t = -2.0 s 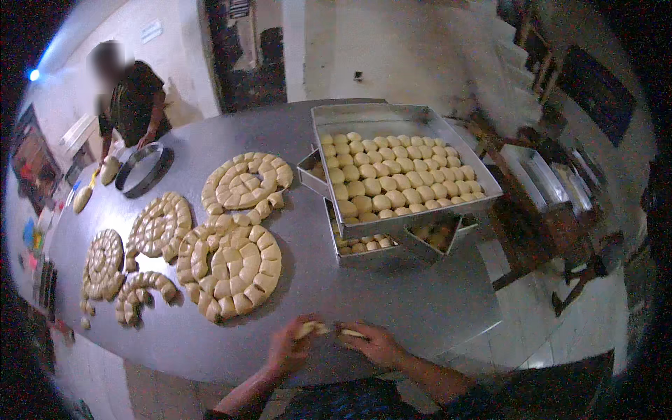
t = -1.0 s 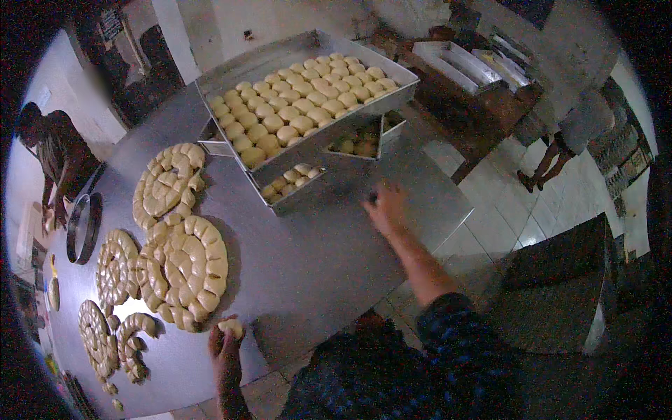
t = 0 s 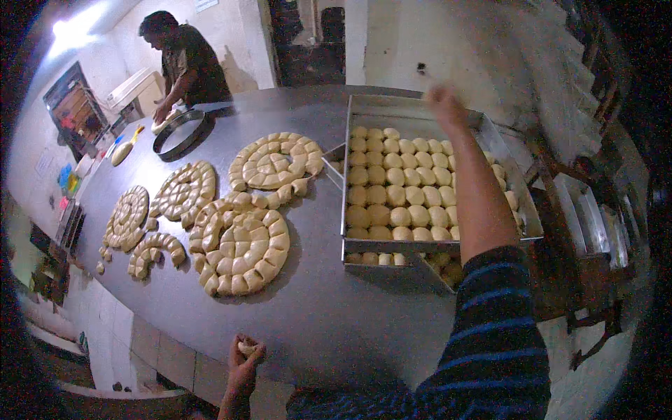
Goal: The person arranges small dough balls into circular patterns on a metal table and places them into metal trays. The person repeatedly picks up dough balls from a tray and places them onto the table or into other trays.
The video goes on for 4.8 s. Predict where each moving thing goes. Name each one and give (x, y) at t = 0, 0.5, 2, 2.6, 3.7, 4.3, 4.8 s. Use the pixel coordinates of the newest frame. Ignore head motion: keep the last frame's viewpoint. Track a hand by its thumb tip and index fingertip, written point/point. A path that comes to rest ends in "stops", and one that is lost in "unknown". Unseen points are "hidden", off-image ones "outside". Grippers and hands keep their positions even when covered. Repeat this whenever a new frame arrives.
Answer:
small dough ball: (433, 97) hidden (395, 134) stops
small dough ball: (247, 348) (342, 323) (476, 168) (411, 134) stops
small dough ball: hidden hidden (229, 326) (254, 322) (376, 339) (419, 333) (504, 76)
small dough ball: hidden hidden (213, 310) (233, 315) (230, 317) (275, 308) (246, 333)
left hand: (259, 345)/(251, 347) (292, 328)/(301, 321) (221, 312)/(219, 301) (243, 319)/(241, 309) (232, 324)/(231, 308) (291, 313)/(283, 306) (259, 333)/(256, 328)
right hand: (430, 97)/(439, 92) (327, 329)/(320, 312) (482, 176)/(483, 149) (366, 154)/(360, 145) (381, 330)/(389, 327) (416, 335)/(421, 329) (509, 72)/(514, 64)

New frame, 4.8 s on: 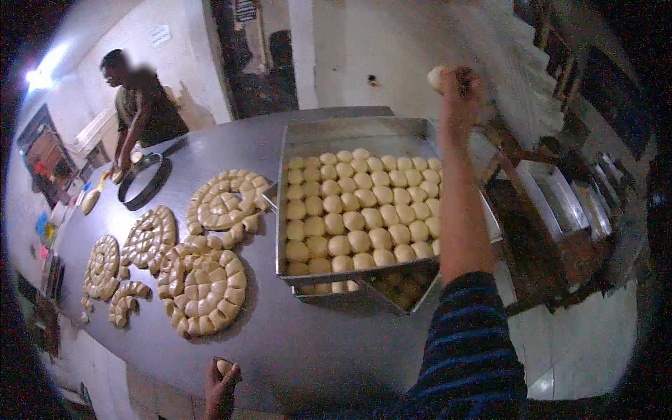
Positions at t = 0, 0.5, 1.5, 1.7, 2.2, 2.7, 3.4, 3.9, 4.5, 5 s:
small dough ball: (439, 78) hidden hidden hidden (369, 151) stops
small dough ball: (224, 367) (281, 335) (361, 358) (367, 355) (382, 348) (441, 78) (384, 148) stops
small dough ball: hidden hidden (150, 300) (168, 327) (309, 350) (218, 372) (325, 363) (358, 369) (368, 328) (439, 323)
small dough ball: hidden hidden (120, 303) (129, 318) (266, 343) (209, 375) (282, 357) (190, 357) (198, 352) (219, 343)
small dough ball: hidden hidden hidden (145, 319) (290, 346) (285, 355) stops
small dough ball: hidden hidden hidden (137, 316) (277, 343) (263, 357) stops
left hand: (233, 368)/(229, 363) (270, 357)/(278, 343) (132, 299)/(124, 293) (144, 325)/(137, 310) (279, 357)/(274, 335) (218, 373)/(210, 363) (272, 368)/(271, 355) (202, 367)/(194, 348) (210, 350)/(209, 344) (234, 339)/(221, 324)
right hand: (446, 72)/(453, 62) (270, 319)/(254, 305) (335, 362)/(341, 354) (356, 318)/(367, 313) (368, 362)/(373, 345) (444, 77)/(456, 69) (329, 367)/(321, 352) (350, 363)/(360, 355) (368, 337)/(373, 333) (445, 327)/(442, 310)

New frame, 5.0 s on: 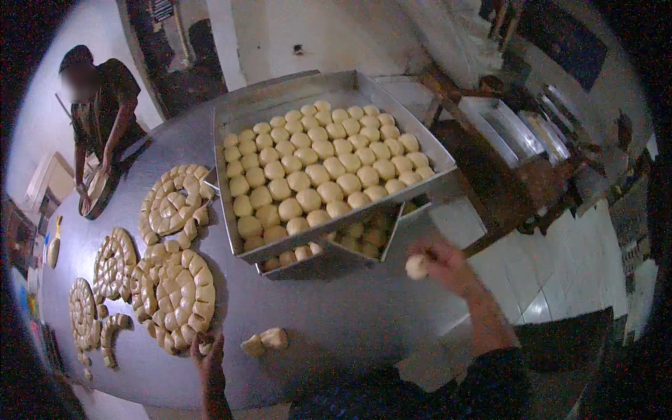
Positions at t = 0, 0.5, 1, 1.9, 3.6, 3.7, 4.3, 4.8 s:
small dough ball: (417, 267) (335, 104) (335, 104) hidden hidden hidden hidden hidden
small dough ball: (206, 346) (232, 364) (363, 334) (366, 305) hidden hidden hidden hidden
small dough ball: (274, 338) (274, 338) (274, 338) (274, 338) (347, 328) (365, 323) (367, 312) (444, 183)
small dough ball: (253, 345) (253, 345) (253, 345) (253, 345) (197, 371) (194, 372) (228, 355) (237, 346)
left hand: (219, 337)/(202, 326) (224, 363)/(220, 353) (223, 355)/(229, 351) (243, 352)/(232, 334) (193, 369)/(195, 362) (190, 368)/(192, 362) (231, 360)/(224, 347) (249, 345)/(240, 348)
right hand: (423, 267)/(415, 252) (332, 78)/(335, 80) (362, 337)/(355, 319) (362, 301)/(367, 296) (339, 324)/(346, 313) (352, 315)/(359, 305) (368, 297)/(373, 288) (456, 182)/(456, 161)

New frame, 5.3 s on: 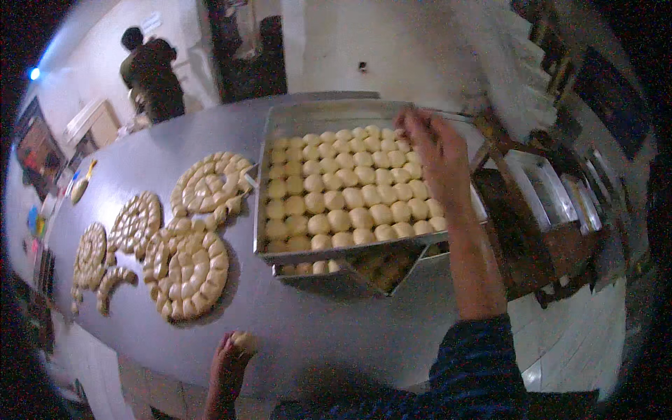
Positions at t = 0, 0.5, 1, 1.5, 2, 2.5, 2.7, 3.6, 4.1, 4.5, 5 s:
small dough ball: (245, 342) (281, 339) (317, 333) (351, 325) (374, 251) (299, 132) (286, 131) stops
small dough ball: hidden (101, 291) (109, 282) (134, 318) (159, 309) (166, 334) (176, 320) (336, 334) (324, 333) (373, 169) (295, 127)
small dough ball: hidden (100, 300) (104, 289) (123, 319) (147, 311) (149, 337) (153, 319) (133, 319) (161, 322) (197, 316) (178, 332)
left hand: (248, 342)/(250, 335) (145, 321)/(149, 319) (116, 282)/(111, 281) (134, 320)/(134, 312) (167, 322)/(162, 311) (170, 346)/(164, 336) (179, 338)/(170, 321) (154, 324)/(149, 311) (184, 318)/(176, 316) (214, 327)/(205, 320) (198, 345)/(190, 331)
right hand: (411, 134)/(404, 134) (321, 349)/(316, 334) (333, 308)/(343, 304) (335, 319)/(341, 316) (353, 266)/(357, 232) (300, 107)/(310, 101) (272, 98)/(278, 93) (325, 325)/(336, 319) (333, 330)/(339, 324) (383, 174)/(382, 142) (289, 97)/(292, 94)

